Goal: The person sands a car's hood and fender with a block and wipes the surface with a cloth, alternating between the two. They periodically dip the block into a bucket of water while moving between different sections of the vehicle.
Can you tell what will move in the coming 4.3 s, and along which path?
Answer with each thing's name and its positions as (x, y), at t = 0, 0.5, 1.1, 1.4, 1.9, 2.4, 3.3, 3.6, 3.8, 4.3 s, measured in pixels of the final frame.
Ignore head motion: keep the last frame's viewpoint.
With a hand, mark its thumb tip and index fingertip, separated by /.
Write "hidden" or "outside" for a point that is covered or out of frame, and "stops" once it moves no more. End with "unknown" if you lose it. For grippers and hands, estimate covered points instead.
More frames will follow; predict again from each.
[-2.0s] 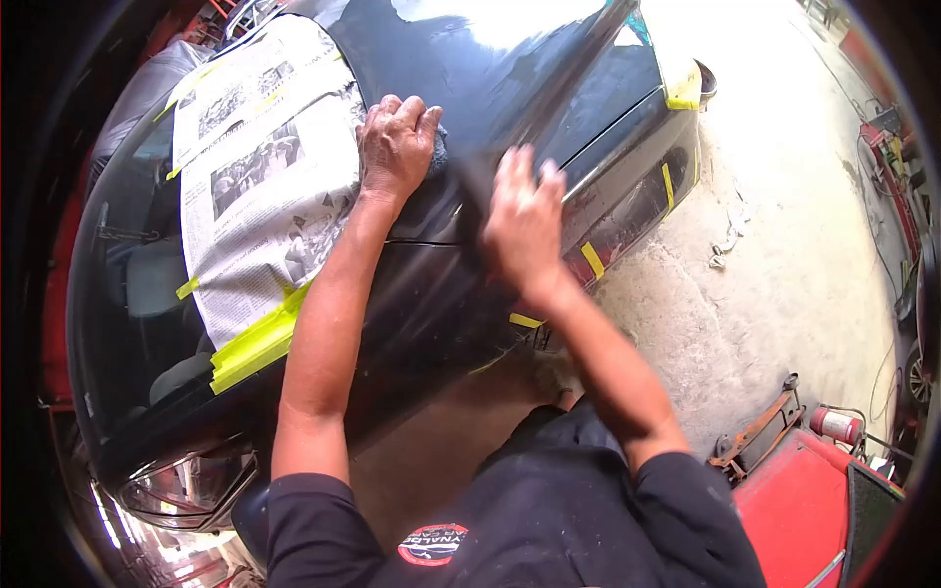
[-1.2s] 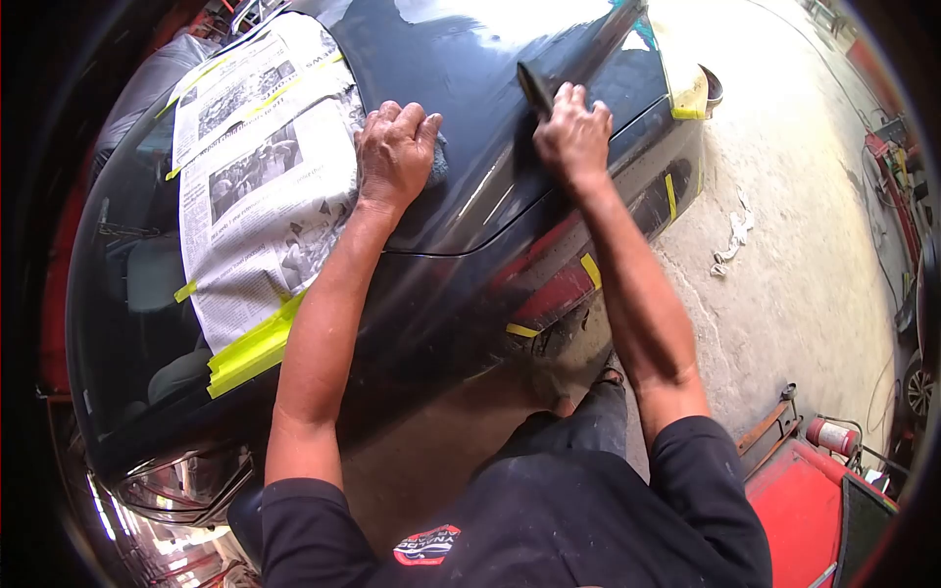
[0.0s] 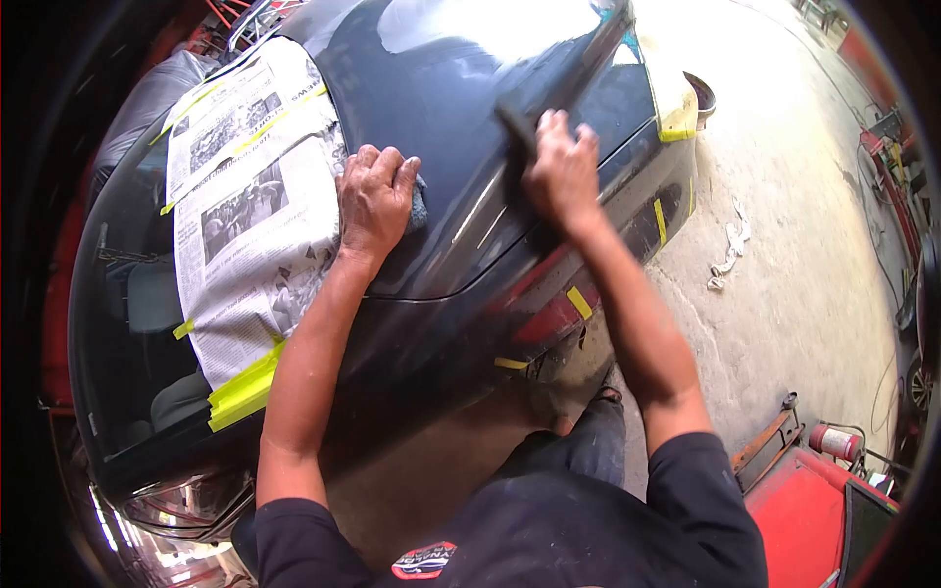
black sanding block wrapped in sandpaper: (519, 132) (551, 88) (555, 82) (543, 93) (556, 85) (664, 67) (577, 70) (480, 175) (429, 246) (427, 240)
blue wiping cloth: (416, 206) (415, 205) (417, 206) (416, 206) (410, 199) (487, 120) (375, 350) (334, 358) (338, 368) hidden
left hand: (414, 160)/(395, 173) (413, 160)/(396, 170) (415, 159)/(397, 173) (415, 162)/(398, 173) (427, 167)/(403, 167) (523, 120)/(504, 117) (356, 329)/(346, 340) (352, 330)/(340, 340) (347, 334)/(339, 345) (346, 340)/(338, 350)
right hand: (540, 149)/(547, 121) (564, 103)/(578, 80) (570, 103)/(579, 84) (559, 113)/(568, 91) (570, 100)/(581, 74) (667, 73)/(658, 65) (578, 89)/(569, 64) (489, 198)/(477, 168) (446, 265)/(431, 231) (447, 273)/(428, 246)

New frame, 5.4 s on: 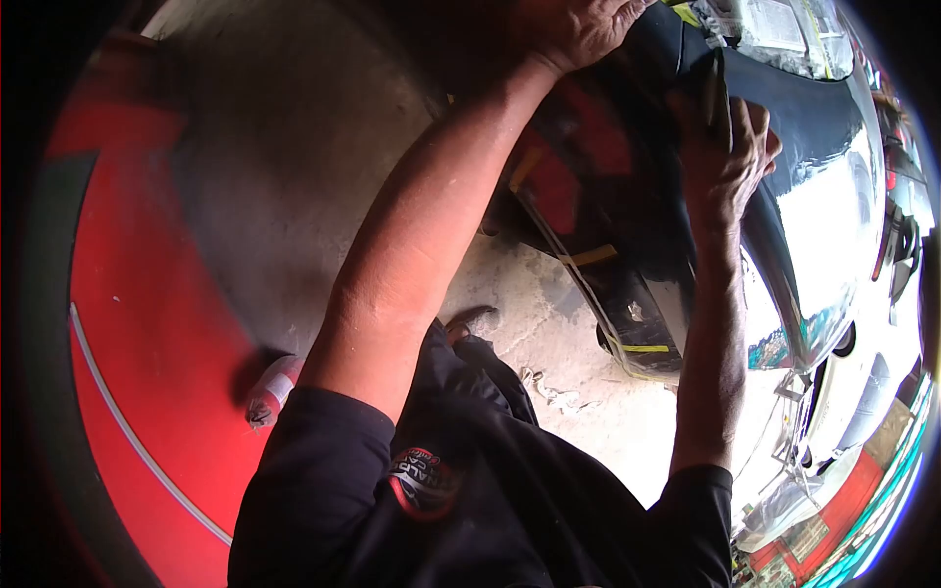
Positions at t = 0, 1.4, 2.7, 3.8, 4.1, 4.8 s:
black sanding block wrapped in sandpaper: (710, 98) (720, 124) (713, 127) (791, 298) (772, 330) (734, 119)
left hand: outside outside outside (759, 198)/(758, 194) (704, 132)/(698, 127) (626, 12)/outside
right hand: (679, 108)/(704, 95) (696, 125)/(706, 93) (688, 130)/(694, 104) (767, 281)/(794, 279) (750, 313)/(780, 306) (705, 122)/(727, 100)

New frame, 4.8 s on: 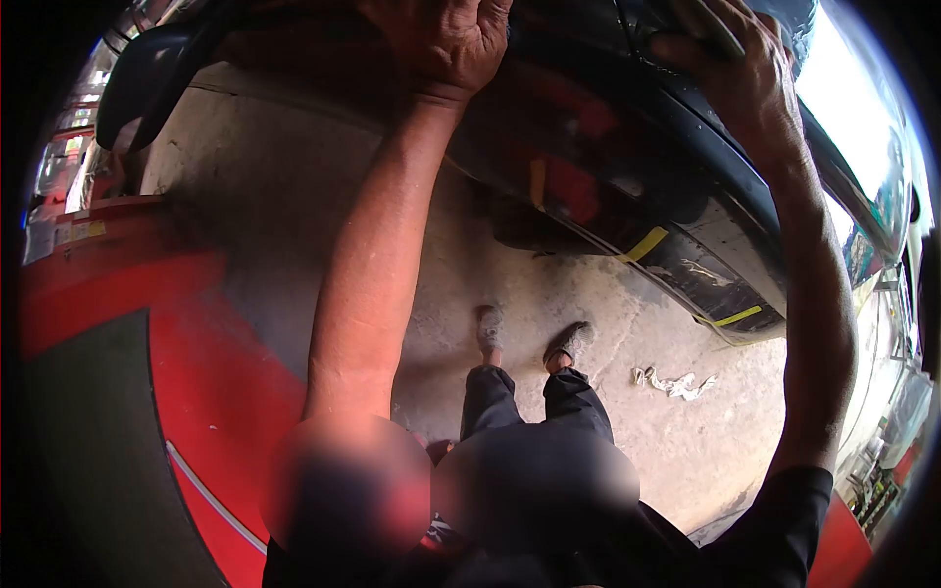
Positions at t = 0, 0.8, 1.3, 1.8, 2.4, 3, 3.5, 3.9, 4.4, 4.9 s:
black sanding block wrapped in sandpaper: (703, 24) (740, 74) (749, 51) outside (781, 77) (701, 68) (670, 12) (677, 60) (678, 20) (668, 25)
right hand: (678, 45)/(683, 7) (719, 89)/(728, 59) (715, 74)/(719, 40) (648, 19)/outside (737, 80)/(736, 40) (672, 64)/(699, 53) (635, 25)/(671, 13) (635, 46)/(674, 33) (653, 54)/(682, 34) (634, 34)/(671, 22)

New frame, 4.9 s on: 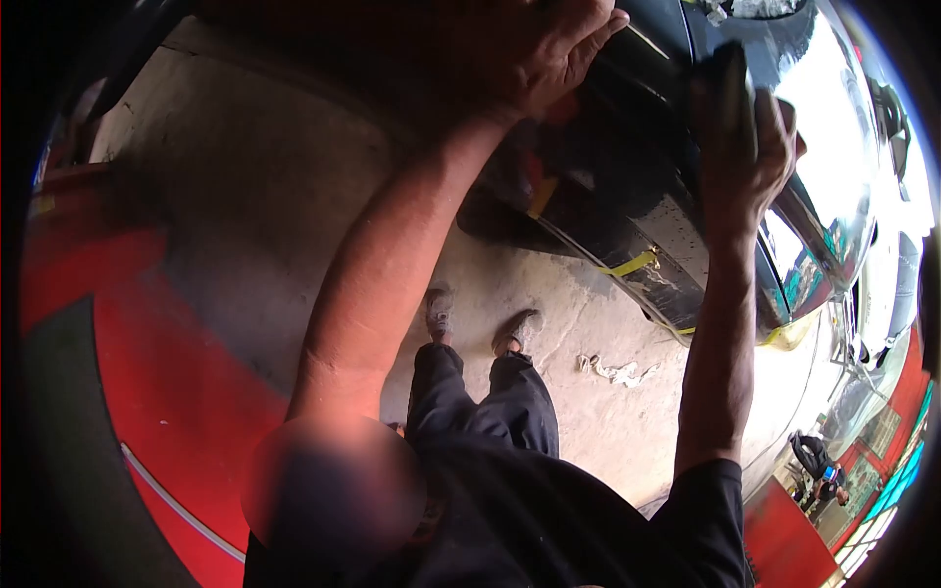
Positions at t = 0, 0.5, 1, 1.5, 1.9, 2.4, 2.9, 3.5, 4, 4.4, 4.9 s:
black sanding block wrapped in sandpaper: (723, 91) (779, 127) (723, 82) (729, 81) (720, 82) (729, 90) (718, 119) (824, 254) (769, 187) (771, 159) (718, 106)
left hand: (619, 15)/outside (623, 16)/outside (617, 10)/outside (618, 13)/outside (619, 11)/outside (617, 13)/outside (622, 16)/outside (778, 193)/(776, 187) (617, 2)/outside (604, 3)/outside outside
right hand: (691, 91)/(724, 87) (728, 111)/(754, 97) (701, 95)/(725, 93) (706, 83)/(737, 71) (705, 94)/(720, 79) (698, 88)/(723, 73) (699, 98)/(726, 88) (794, 229)/(832, 227) (744, 199)/(773, 181) (725, 157)/(748, 133) (709, 126)/(721, 96)

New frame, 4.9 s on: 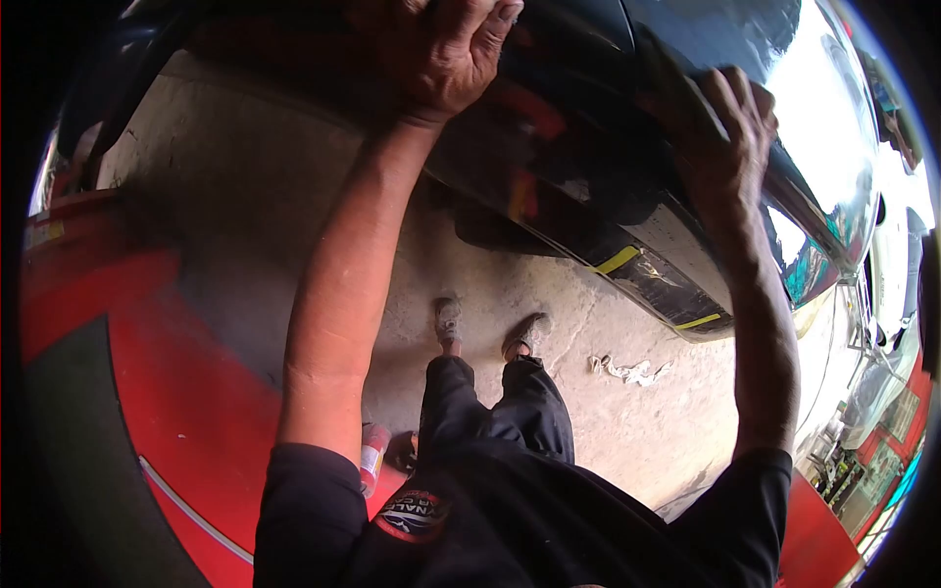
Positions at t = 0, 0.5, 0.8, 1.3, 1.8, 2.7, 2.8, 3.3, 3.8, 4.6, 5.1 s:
black sanding block wrapped in sandpaper: (676, 85) (803, 226) (794, 275) (817, 317) (794, 181) (690, 96) (689, 73) (691, 110) (683, 94) (698, 84) (697, 113)
blue wiping cloth: hidden (503, 29) (509, 16) (771, 154) outside hidden hidden hidden hidden hidden hidden
left hand: outside (517, 0)/outside outside (802, 221)/(799, 216) outside outside outside outside outside outside outside
right hand: (671, 108)/(677, 74) (793, 228)/(811, 216) (786, 274)/(810, 250) (799, 305)/(817, 294) (770, 183)/(799, 165) (658, 86)/(693, 79) (653, 82)/(691, 80) (646, 95)/(688, 106) (642, 93)/(690, 97) (641, 78)/(686, 76) (641, 82)/(683, 91)

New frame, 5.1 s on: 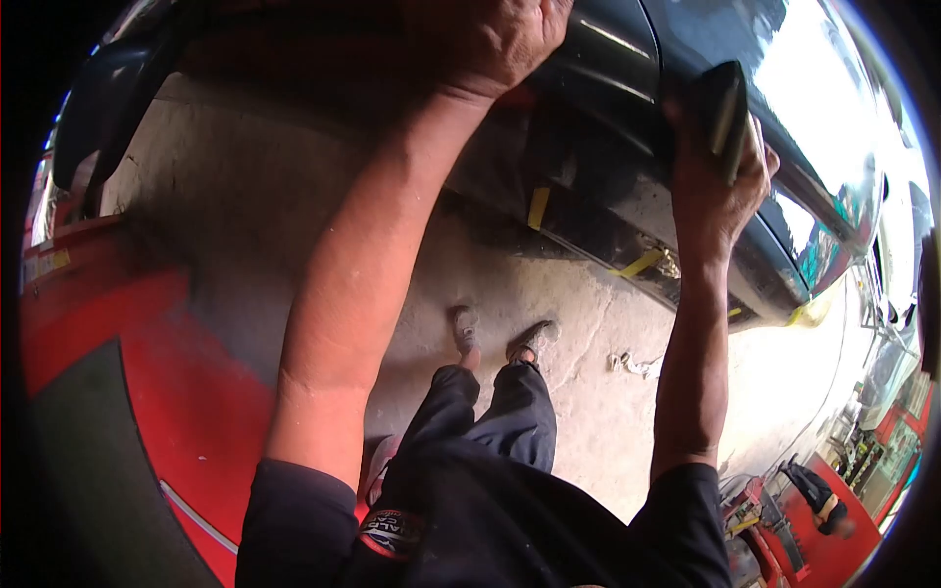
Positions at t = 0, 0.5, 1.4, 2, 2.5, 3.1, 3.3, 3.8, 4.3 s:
black sanding block wrapped in sandpaper: (719, 115) (727, 63) (703, 39) (697, 22) (813, 270) (803, 290) (795, 248) (746, 142) (711, 97)
left hand: outside outside outside outside (763, 135)/(754, 132) (660, 37)/(648, 27) outside outside outside
right hand: (663, 85)/(703, 92) (674, 63)/(719, 59) (652, 41)/(695, 53) (660, 23)/(699, 31) (808, 257)/(824, 239) (784, 275)/(806, 258) (774, 236)/(796, 215) (713, 121)/(747, 118) (679, 95)/(715, 78)

